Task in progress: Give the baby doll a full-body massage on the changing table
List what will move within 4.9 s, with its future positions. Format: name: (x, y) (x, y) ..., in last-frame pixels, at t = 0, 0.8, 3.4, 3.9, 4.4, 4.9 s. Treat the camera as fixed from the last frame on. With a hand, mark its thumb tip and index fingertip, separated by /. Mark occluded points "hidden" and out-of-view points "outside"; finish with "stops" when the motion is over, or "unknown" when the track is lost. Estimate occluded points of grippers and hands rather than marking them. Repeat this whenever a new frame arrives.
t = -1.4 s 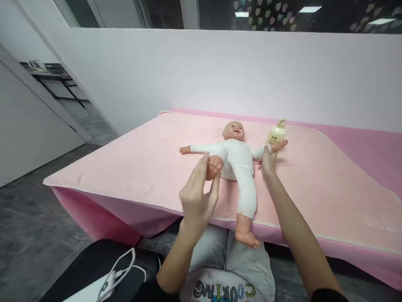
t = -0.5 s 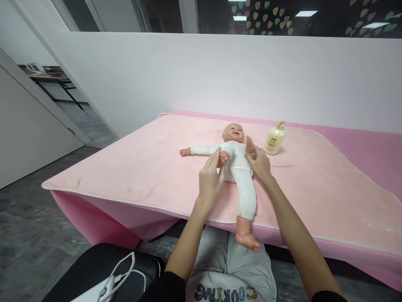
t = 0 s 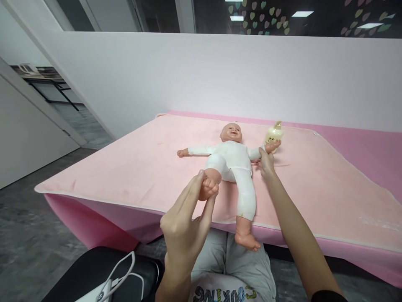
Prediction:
baby doll in white suit: (234, 160) (233, 160) (227, 160) (228, 160) (227, 163) (223, 161)
left hand: (213, 194)/(206, 171) (210, 191)/(202, 177) (210, 147)/(199, 136) (215, 153)/(219, 141) (222, 153)/(223, 140) (203, 142)/(191, 133)
right hand: (259, 149)/(260, 150) (253, 150)/(255, 148) (251, 203)/(257, 197) (235, 178)/(233, 169) (243, 181)/(245, 172) (245, 222)/(246, 217)

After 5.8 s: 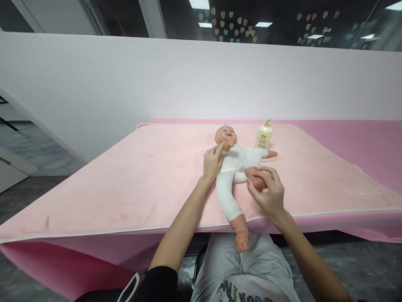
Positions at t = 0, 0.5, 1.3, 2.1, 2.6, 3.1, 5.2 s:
left hand: (223, 154)/(223, 143) (212, 148)/(204, 137) (216, 150)/(210, 139) (205, 152)/(192, 145) (197, 153)/(184, 154) (196, 153)/(181, 150) (187, 153)/(186, 152)
right hand: (251, 181)/(252, 175) (249, 221)/(249, 222) (249, 189)/(247, 188) (266, 224)/(267, 222) (275, 226)/(270, 222) (274, 223)/(270, 221) (272, 149)/(274, 148)

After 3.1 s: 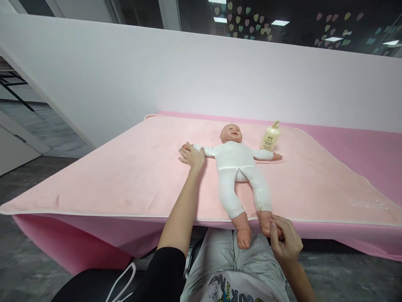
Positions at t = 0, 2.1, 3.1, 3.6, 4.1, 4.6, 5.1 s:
left hand: (201, 148)/(187, 143) (192, 147)/(191, 146) (185, 148)/(180, 144) (179, 148)/(180, 145) (182, 148)/(181, 145) (177, 148)/(180, 146) (185, 147)/(184, 145)
right hand: (273, 225)/(270, 223) (277, 151)/(279, 151) (277, 149)/(276, 152) (287, 149)/(277, 152) (279, 151)/(277, 154) (287, 148)/(277, 152) (278, 150)/(275, 153)

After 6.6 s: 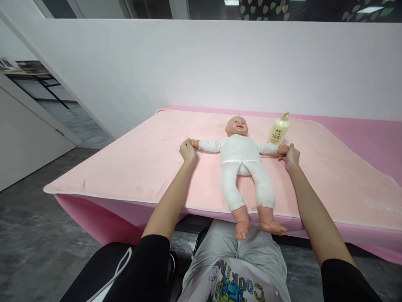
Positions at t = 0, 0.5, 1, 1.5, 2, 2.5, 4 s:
right hand: (291, 144)/(283, 147) (284, 145)/(283, 148) (289, 143)/(284, 147) (282, 144)/(284, 147) (294, 143)/(284, 146) (290, 144)/(283, 146) (285, 145)/(287, 147)

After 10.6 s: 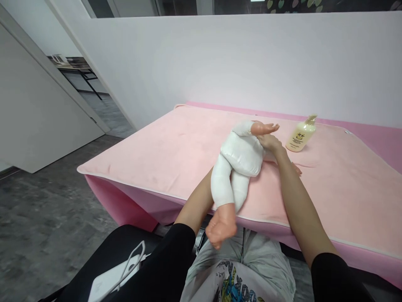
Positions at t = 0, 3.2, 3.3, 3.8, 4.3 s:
baby doll in white suit: (241, 157) (259, 161) stops

